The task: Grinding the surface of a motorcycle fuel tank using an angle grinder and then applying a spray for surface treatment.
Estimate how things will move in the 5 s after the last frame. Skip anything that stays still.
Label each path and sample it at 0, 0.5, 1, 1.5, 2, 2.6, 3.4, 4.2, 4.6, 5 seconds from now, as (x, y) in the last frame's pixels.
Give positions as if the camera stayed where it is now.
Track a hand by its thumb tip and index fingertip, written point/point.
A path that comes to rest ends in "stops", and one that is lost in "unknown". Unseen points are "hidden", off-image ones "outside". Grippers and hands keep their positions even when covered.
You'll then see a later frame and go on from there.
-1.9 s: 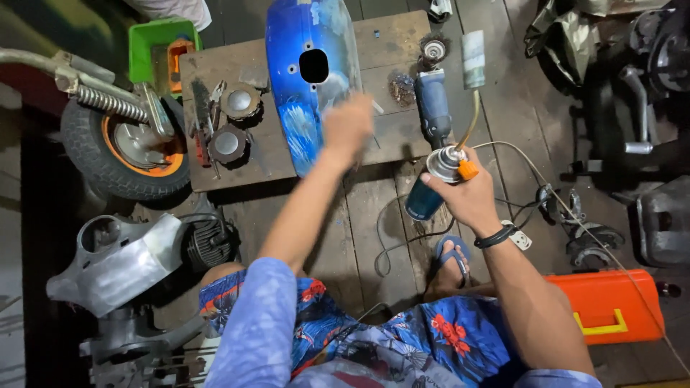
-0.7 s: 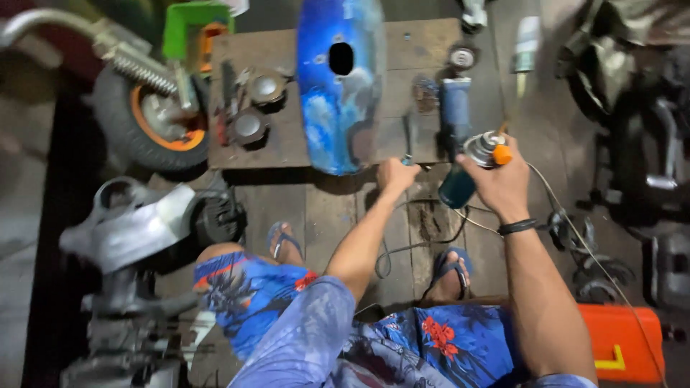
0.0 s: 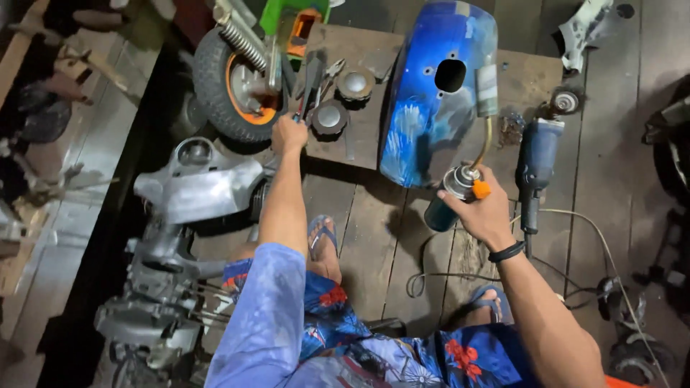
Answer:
gas torch on blue canister: (461, 184) (477, 204) (457, 233) (459, 230) (462, 229) (452, 241) (448, 242) (447, 241) (458, 234) (453, 221)
small teal lighter: (296, 117) (322, 105) (350, 117) (378, 128) (407, 141) (398, 152) (398, 146) (402, 182) (404, 199) (437, 216)
left hand: (300, 121)/(295, 116) (332, 101)/(326, 97) (457, 227)/(480, 213) (460, 236)/(482, 212) (418, 156)/(410, 137) (396, 135)/(399, 162) (395, 139)/(389, 160) (393, 139)/(390, 157) (419, 200)/(406, 202) (433, 220)/(455, 194)
right hand: (435, 193)/(467, 166) (454, 210)/(486, 188) (438, 231)/(457, 215) (440, 237)/(461, 218) (443, 242)/(470, 214) (436, 257)/(458, 228) (433, 257)/(455, 228) (432, 256)/(453, 226) (443, 246)/(466, 225) (440, 234)/(463, 217)

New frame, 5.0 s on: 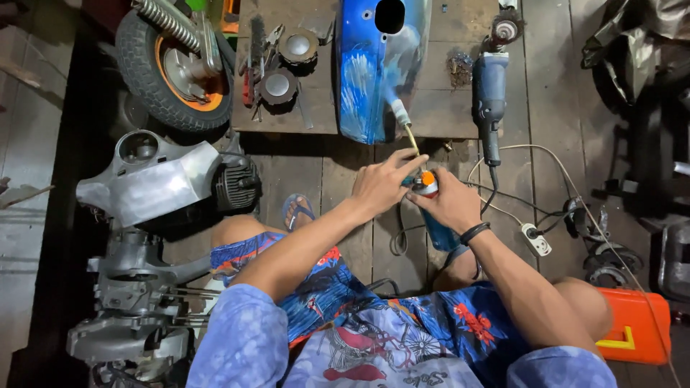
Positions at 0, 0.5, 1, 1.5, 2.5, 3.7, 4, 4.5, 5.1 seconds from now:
gas torch on blue canister: (425, 183) (427, 172) stops
left hand: (405, 185)/(423, 156) (413, 171)/(434, 150) (436, 176)/(438, 146) (432, 182)/(437, 154) (422, 177)/(432, 152) (423, 182)/(433, 160) (423, 184)/(432, 162) (423, 182)/(433, 161) (423, 177)/(434, 158)
right hand: (413, 198)/(433, 178) (413, 184)/(436, 164) (415, 177)/(439, 163) (415, 185)/(438, 169) (412, 181)/(436, 166) (416, 186)/(437, 170) (416, 188)/(437, 173) (416, 187)/(437, 172) (416, 185)/(438, 167)

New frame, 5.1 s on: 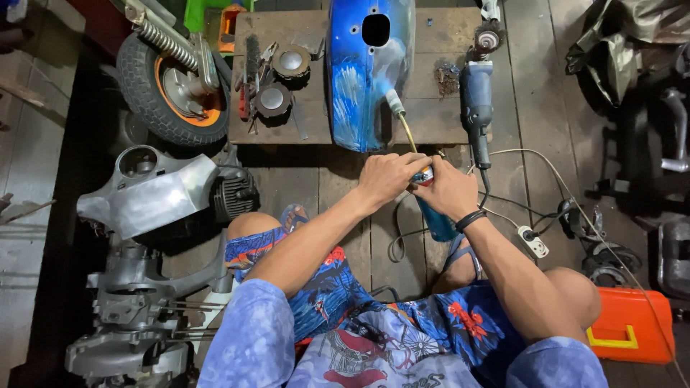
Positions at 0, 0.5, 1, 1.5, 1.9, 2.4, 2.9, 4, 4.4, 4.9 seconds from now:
gas torch on blue canister: (423, 175) (421, 177) (418, 192) (418, 203) (417, 212) (420, 217) (421, 219) (421, 203) (421, 185) (423, 167)
left hand: (416, 178)/(426, 159) (412, 175)/(424, 162) (410, 190)/(420, 177) (412, 197)/(417, 190) (410, 200)/(416, 199) (413, 207)/(417, 207) (414, 209)/(419, 208) (410, 196)/(419, 191) (408, 178)/(423, 169) (411, 160)/(425, 146)
right hand: (410, 186)/(431, 168) (410, 189)/(430, 172) (410, 204)/(429, 186) (408, 216)/(429, 198) (410, 223)/(429, 205) (414, 229)/(432, 212) (415, 231)/(434, 213) (413, 217)/(432, 199) (410, 197)/(429, 180) (409, 179)/(431, 161)

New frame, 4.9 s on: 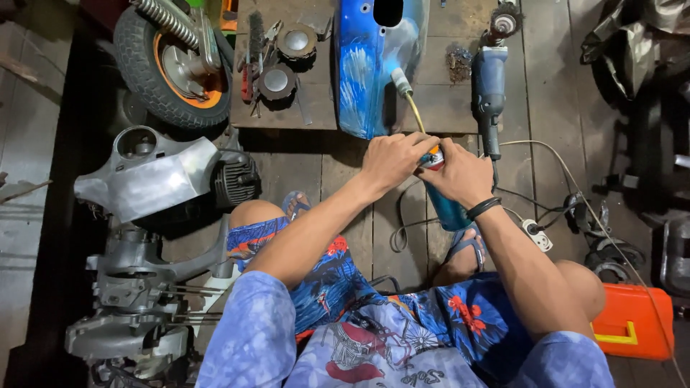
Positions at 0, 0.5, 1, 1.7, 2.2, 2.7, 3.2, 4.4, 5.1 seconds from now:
gas torch on blue canister: (432, 158) (435, 151) (429, 152) (435, 161) (438, 161) (435, 154) (426, 179) (423, 201) (423, 199)
left hand: (420, 151)/(435, 137) (424, 147)/(437, 131) (418, 144)/(432, 130) (425, 154)/(440, 140) (427, 154)/(443, 142) (426, 144)/(439, 134) (420, 165)/(428, 161) (409, 197)/(417, 187) (411, 190)/(417, 186)
right hand: (417, 170)/(439, 152) (419, 163)/(443, 146) (414, 163)/(437, 146) (420, 172)/(446, 153) (424, 171)/(450, 155) (419, 165)/(444, 145) (415, 190)/(436, 171) (413, 214)/(434, 198) (415, 212)/(431, 193)

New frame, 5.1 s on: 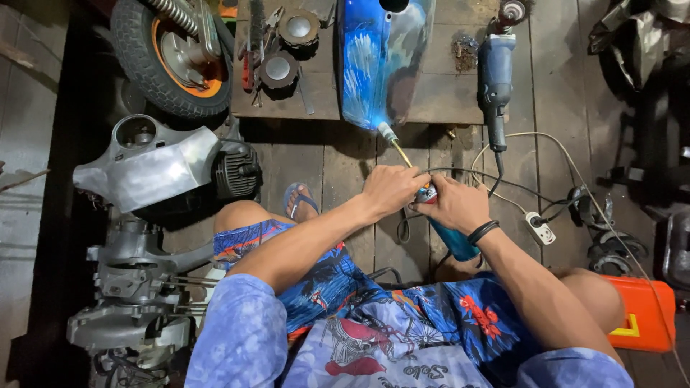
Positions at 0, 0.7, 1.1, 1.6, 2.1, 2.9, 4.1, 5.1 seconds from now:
gas torch on blue canister: (426, 193) (428, 164) (428, 149) (430, 133) (429, 131) (427, 170) (428, 192) (434, 134)
left hand: (414, 184)/(420, 180) (418, 152)/(427, 146) (415, 136)/(430, 128) (419, 125)/(434, 110) (420, 123)/(434, 105) (418, 155)/(429, 150) (418, 182)/(423, 177) (422, 127)/(439, 108)
right hand: (418, 206)/(434, 187) (417, 177)/(437, 156) (415, 163)/(437, 144) (415, 146)/(439, 126) (414, 144)/(439, 124) (419, 184)/(438, 162) (421, 205)/(437, 183) (417, 145)/(444, 127)

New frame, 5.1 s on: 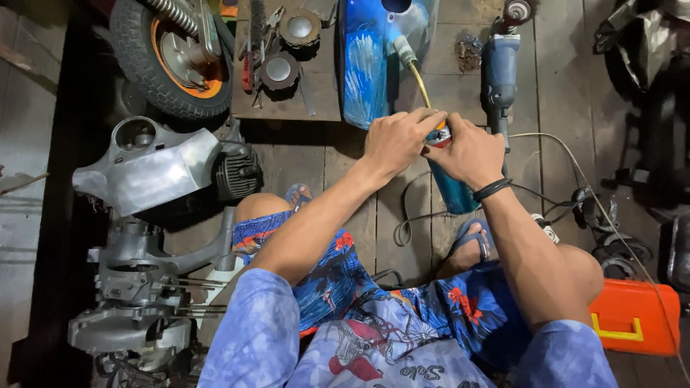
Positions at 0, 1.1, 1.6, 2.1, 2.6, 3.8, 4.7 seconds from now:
gas torch on blue canister: (438, 136) (435, 200) (437, 205) (437, 205) (435, 205) (443, 161) (443, 153)
left hand: (425, 129)/(442, 110) (428, 185)/(435, 184) (430, 193)/(434, 191) (432, 191)/(435, 191) (427, 192)/(431, 190) (434, 152)/(447, 140) (429, 142)/(451, 128)
right hand: (421, 147)/(447, 129) (426, 212)/(448, 192) (428, 217)/(450, 199) (429, 217)/(450, 199) (426, 218)/(448, 200) (429, 172)/(455, 154) (425, 164)/(452, 147)

